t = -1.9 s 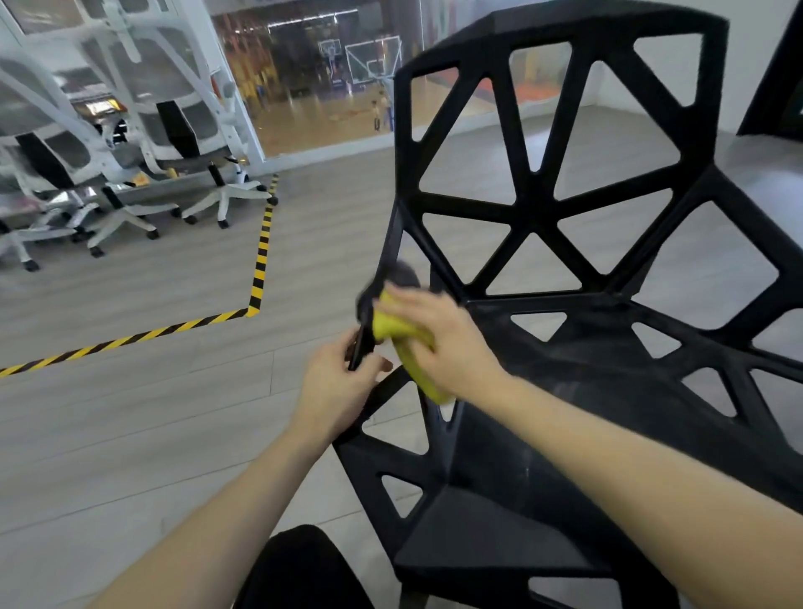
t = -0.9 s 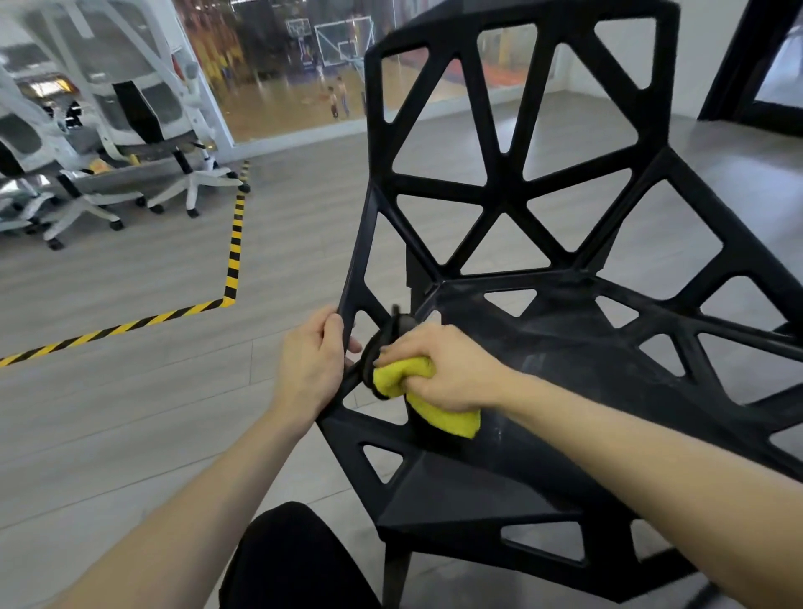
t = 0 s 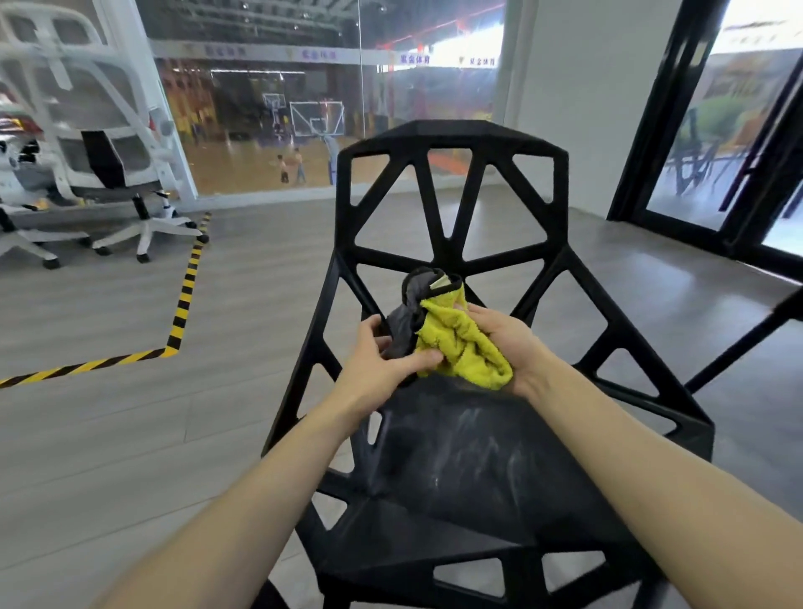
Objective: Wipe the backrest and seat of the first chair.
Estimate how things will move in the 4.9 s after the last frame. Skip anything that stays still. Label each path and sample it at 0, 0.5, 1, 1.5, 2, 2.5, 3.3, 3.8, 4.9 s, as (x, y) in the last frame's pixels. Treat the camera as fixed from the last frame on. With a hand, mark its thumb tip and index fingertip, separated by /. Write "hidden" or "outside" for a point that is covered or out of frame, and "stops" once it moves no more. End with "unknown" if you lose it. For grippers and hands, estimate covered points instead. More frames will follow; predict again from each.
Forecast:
yellow and gray cleaning cloth: (449, 333) (450, 344) (464, 347) (486, 285) (532, 245) (469, 241) (449, 250) (480, 273) (481, 313)
left hand: (446, 352)/(395, 322) (438, 333)/(414, 315) (432, 387)/(431, 356) (456, 240)/(443, 242) (498, 217)/(497, 223) (434, 127)/(453, 140) (418, 142)/(413, 147) (397, 222)/(406, 200) (495, 236)/(485, 250)
right hand: (452, 307)/(430, 309) (451, 356)/(459, 351) (465, 329)/(465, 293) (498, 224)/(490, 203) (536, 185)/(531, 164) (608, 194)/(611, 197) (576, 267)/(574, 279) (601, 255)/(609, 231) (495, 253)/(487, 257)

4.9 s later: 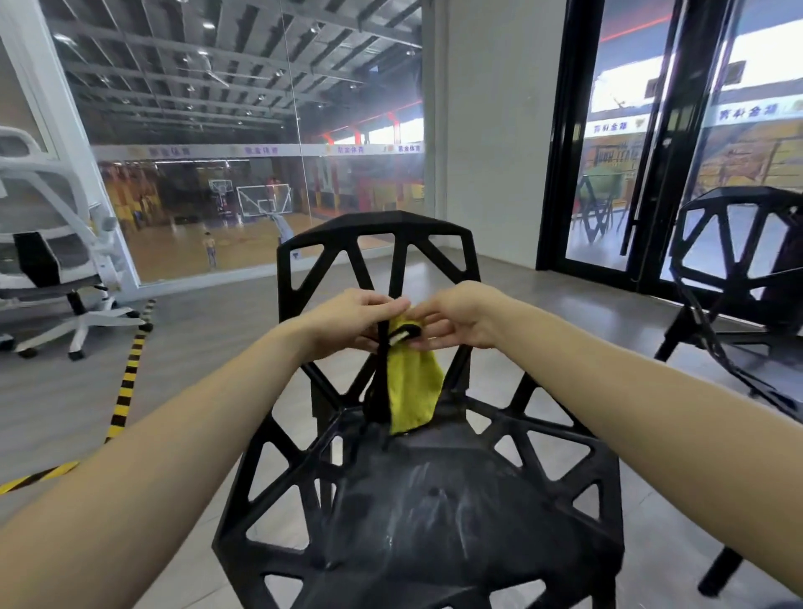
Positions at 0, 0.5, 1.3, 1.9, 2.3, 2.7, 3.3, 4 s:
yellow and gray cleaning cloth: (408, 374) (395, 397) (411, 433) (410, 430) (397, 452) (387, 438) (384, 551) (426, 540)
left hand: (409, 309)/(406, 320) (388, 372)/(387, 328) (358, 446)/(354, 442) (317, 437)/(311, 429) (315, 468)/(306, 457) (286, 494)/(265, 528) (285, 485)/(272, 519) (276, 499)/(281, 501)
right hand: (412, 322)/(406, 326) (393, 357)/(402, 348) (452, 413)/(439, 414) (396, 449)/(392, 425) (380, 466)/(386, 430) (360, 446)/(354, 417) (357, 603)/(333, 530) (374, 524)/(402, 482)

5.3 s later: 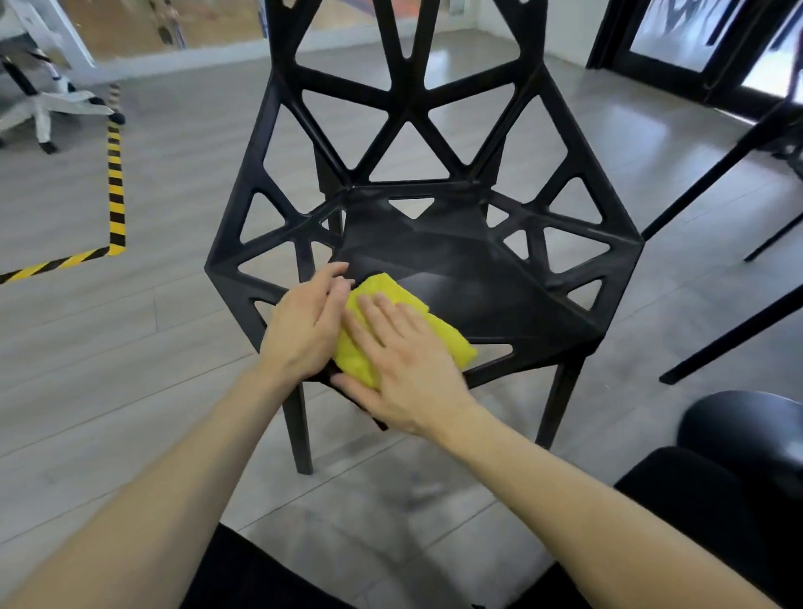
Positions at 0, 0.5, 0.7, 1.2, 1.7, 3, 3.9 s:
yellow and gray cleaning cloth: (395, 337) (414, 340) (479, 339) (436, 345) (493, 277) (472, 219) (482, 213)
left hand: (341, 281)/(352, 265) (344, 310)/(353, 297) (347, 310)/(355, 299) (353, 290)/(357, 290) (393, 286)/(397, 262) (411, 255)/(415, 234) (413, 255)/(416, 232)
right hand: (340, 370)/(359, 311) (361, 350)/(396, 308) (434, 347)/(458, 303) (387, 351)/(407, 306) (439, 271)/(461, 238) (440, 222)/(452, 193) (460, 214)/(467, 209)

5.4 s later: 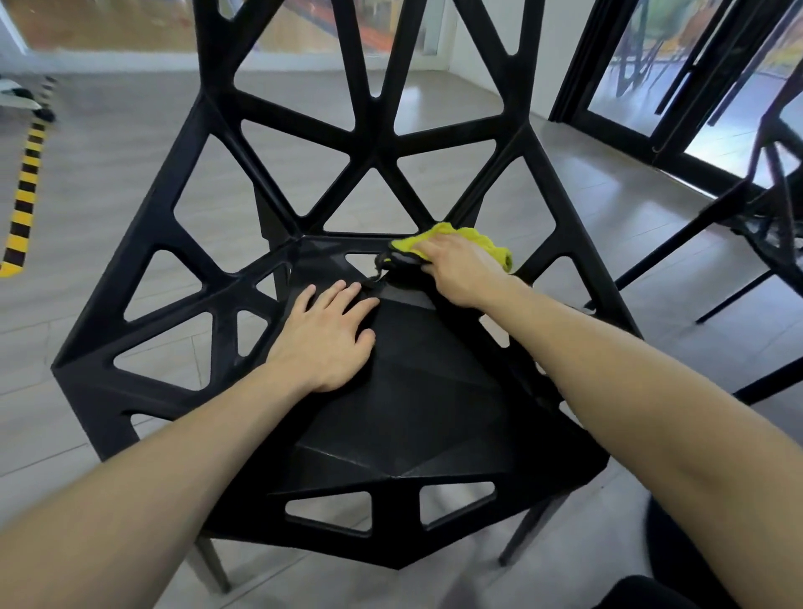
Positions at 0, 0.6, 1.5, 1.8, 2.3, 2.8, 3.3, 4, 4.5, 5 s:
yellow and gray cleaning cloth: (452, 251) (479, 272) (465, 262) (494, 288) (516, 302) (559, 327) (558, 415) (635, 314) (590, 295) (559, 258)
left hand: (368, 325)/(375, 294) (367, 325)/(373, 294) (366, 324)/(373, 293) (368, 324)/(374, 294) (369, 324)/(374, 293) (394, 336)/(391, 317) (409, 348)/(389, 317) (402, 362)/(385, 317) (402, 369)/(387, 320) (403, 370)/(389, 322)
right hand: (428, 270)/(422, 255) (458, 293)/(464, 290) (439, 280)/(445, 246) (483, 313)/(481, 300) (500, 327)/(506, 310) (523, 349)/(536, 336) (523, 460)/(515, 404) (671, 337)/(679, 290) (604, 320)/(591, 288) (568, 269)/(564, 225)

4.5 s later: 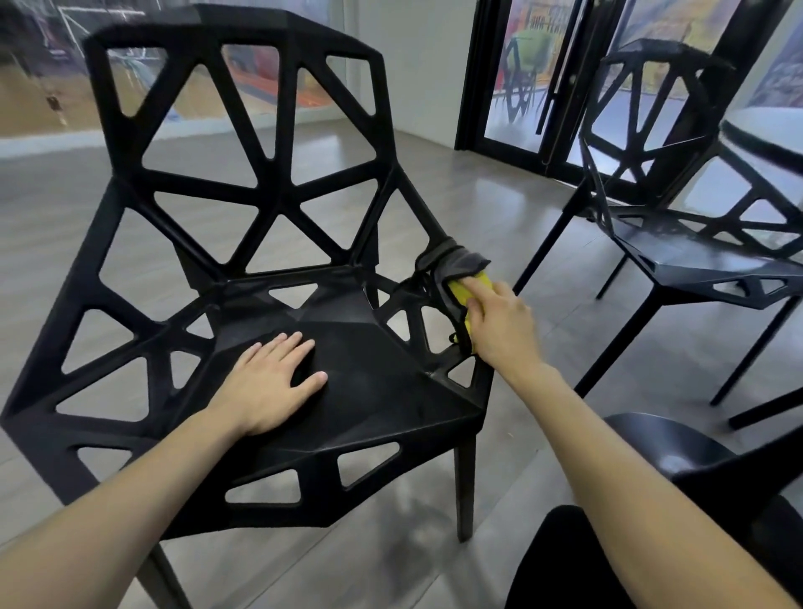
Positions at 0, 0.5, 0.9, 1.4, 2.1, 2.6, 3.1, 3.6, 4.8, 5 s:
yellow and gray cleaning cloth: (459, 284) (433, 260) (423, 375) (339, 428) (435, 385) (263, 451) (162, 500) (253, 389) (217, 443) (238, 359)
left hand: (322, 370)/(310, 336) (322, 371)/(312, 338) (317, 364)/(307, 349) (273, 390)/(297, 377) (238, 401)/(256, 392) (90, 376)/(73, 334) (46, 370)/(50, 379) (39, 373)/(51, 378) (33, 386)/(49, 393) (13, 415)/(31, 423)
right hand: (472, 300)/(460, 278) (441, 267)/(432, 235) (409, 401)/(420, 368) (337, 426)/(324, 399) (417, 369)/(420, 340) (246, 450)/(239, 416) (136, 508)/(100, 467) (201, 423)/(210, 350) (202, 460)/(148, 432) (220, 366)/(203, 334)

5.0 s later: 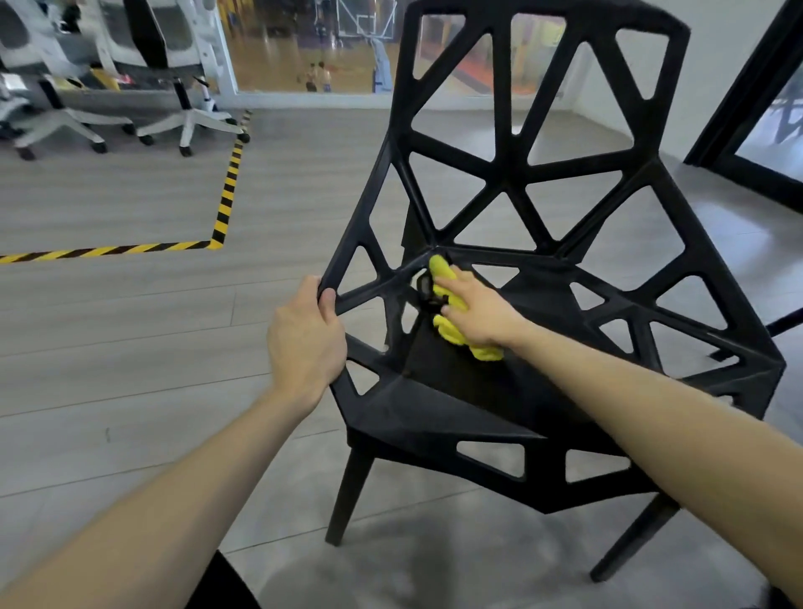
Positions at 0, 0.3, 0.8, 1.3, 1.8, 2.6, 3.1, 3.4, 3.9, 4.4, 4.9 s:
yellow and gray cleaning cloth: (457, 308) (408, 312) (378, 222) (358, 284) (450, 268) (379, 336) (335, 323) (415, 299) (343, 329) (343, 389) (377, 427)
left hand: (323, 289)/(328, 299) (318, 280)/(325, 307) (308, 288)/(324, 310) (307, 285)/(325, 300) (306, 287)/(323, 303) (294, 301)/(310, 304) (335, 411)/(350, 375) (348, 411)/(356, 389) (284, 341)/(307, 338) (292, 308)/(311, 304) (312, 328)/(329, 333)
right hand: (443, 308)/(435, 277) (396, 310)/(378, 275) (369, 218)/(373, 179) (368, 298)/(340, 266) (451, 258)/(429, 232) (383, 339)/(336, 307) (359, 334)/(309, 311) (424, 291)/(389, 261) (372, 348)/(315, 315) (364, 429)/(326, 399) (396, 482)/(373, 416)

